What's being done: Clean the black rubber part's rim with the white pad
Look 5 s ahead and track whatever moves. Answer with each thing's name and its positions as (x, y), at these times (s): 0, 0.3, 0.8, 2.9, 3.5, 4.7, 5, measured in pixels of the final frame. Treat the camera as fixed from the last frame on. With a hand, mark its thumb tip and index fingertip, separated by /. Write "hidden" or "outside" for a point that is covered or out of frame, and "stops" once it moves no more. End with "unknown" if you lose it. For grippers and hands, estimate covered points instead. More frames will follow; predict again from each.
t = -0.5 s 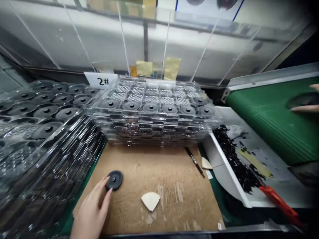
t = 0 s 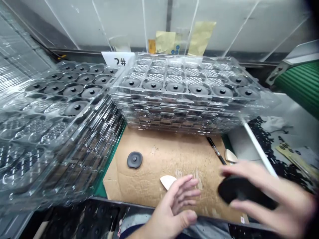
black oval rubber part: (233, 215) (175, 214) (103, 230) outside hidden outside outside
white wedge-shaped pad: (168, 182) (168, 182) (168, 182) (178, 216) outside (132, 220) (130, 236)
left hand: (192, 213)/(191, 179) (167, 215)/(172, 181) (114, 231)/(134, 192) outside/(192, 215) unknown

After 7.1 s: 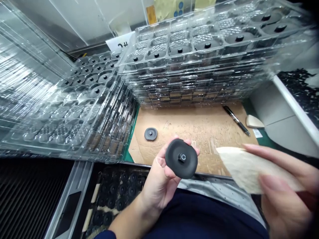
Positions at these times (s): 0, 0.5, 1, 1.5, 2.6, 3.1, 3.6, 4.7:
black oval rubber part: (181, 159) (171, 163) (184, 170) (197, 177) (190, 169) (177, 170) (179, 181) (160, 170)
white wedge-shaped pad: hidden (159, 165) (172, 145) (220, 151) (223, 156) (181, 187) (168, 163) (167, 149)
left hand: (182, 171)/(179, 140) (166, 181)/(172, 151) unknown

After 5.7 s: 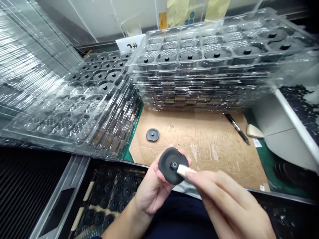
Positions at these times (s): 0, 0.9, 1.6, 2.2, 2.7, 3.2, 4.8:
black oval rubber part: (173, 166) (172, 164) (177, 165) (183, 172) (172, 169) (189, 106) (241, 39)
white wedge-shaped pad: (185, 172) (185, 176) (196, 152) stops
left hand: (161, 170)/(173, 149) (162, 169)/(170, 145) (178, 183)/(160, 142) (189, 195)/(171, 149) (163, 176)/(165, 177) (192, 88)/(187, 100) (162, 161)/(172, 155)
right hand: (208, 191)/(193, 171) (207, 190)/(193, 175) (199, 155)/(196, 144) (192, 182)/(189, 171) (184, 138)/(181, 138) (195, 112)/(191, 115) (196, 118)/(193, 118)

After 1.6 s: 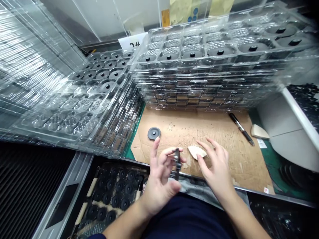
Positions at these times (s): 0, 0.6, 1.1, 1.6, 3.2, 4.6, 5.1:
black oval rubber part: (154, 133) (154, 133) (154, 133) (154, 133) (154, 133) (150, 133) (160, 145)
black oval rubber part: (177, 165) (183, 171) (173, 168) (189, 105) (246, 36) stops
left hand: (178, 182)/(160, 141) (189, 195)/(171, 148) (163, 175)/(165, 176) (193, 87)/(188, 99) (163, 160)/(172, 154) (158, 139)/(147, 128) (169, 155)/(150, 130)
right hand: (200, 155)/(197, 143) (191, 181)/(189, 171) (185, 138)/(182, 138) (197, 112)/(193, 115) (198, 117)/(195, 118) (206, 145)/(206, 142) (207, 143)/(205, 141)

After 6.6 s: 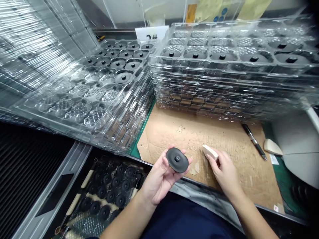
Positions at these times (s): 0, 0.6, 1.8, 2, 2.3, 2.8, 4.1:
black oval rubber part: (177, 160) (185, 164) (234, 192) (250, 204) (255, 201) (221, 199) (207, 173)
white wedge-shaped pad: (210, 152) (189, 183) (216, 204) (226, 157) (211, 170) (203, 213) (198, 167)
left hand: (166, 157)/(173, 149) (183, 172)/(185, 151) (229, 200)/(241, 204) (224, 203)/(234, 186) (221, 195)/(233, 183) (218, 204)/(226, 199) (198, 170)/(193, 154)
right hand: (208, 159)/(206, 150) (192, 180)/(178, 169) (243, 208)/(219, 204) (234, 167)/(222, 159) (221, 177)/(210, 169) (241, 218)/(209, 210) (208, 173)/(195, 164)

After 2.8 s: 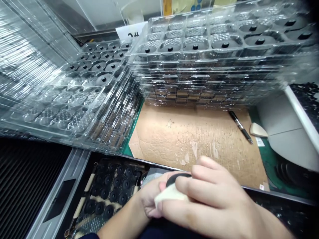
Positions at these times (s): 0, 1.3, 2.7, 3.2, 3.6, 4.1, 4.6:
black oval rubber part: (177, 179) (174, 162) (174, 162) (176, 159) (178, 165) (186, 183) (185, 177)
white wedge-shaped pad: (169, 195) (174, 152) (194, 150) (195, 152) (179, 164) (183, 173) (210, 166)
left hand: (191, 186)/(200, 182) (175, 159)/(175, 145) (159, 159)/(181, 147) (168, 162)/(177, 145) (180, 171)/(184, 151) (191, 175)/(199, 163) (187, 182)/(194, 157)
right hand: (195, 194)/(176, 192) (181, 160)/(170, 153) (197, 156)/(197, 145) (195, 156)/(191, 148) (184, 176)/(171, 160) (197, 183)/(176, 173) (215, 171)/(211, 159)

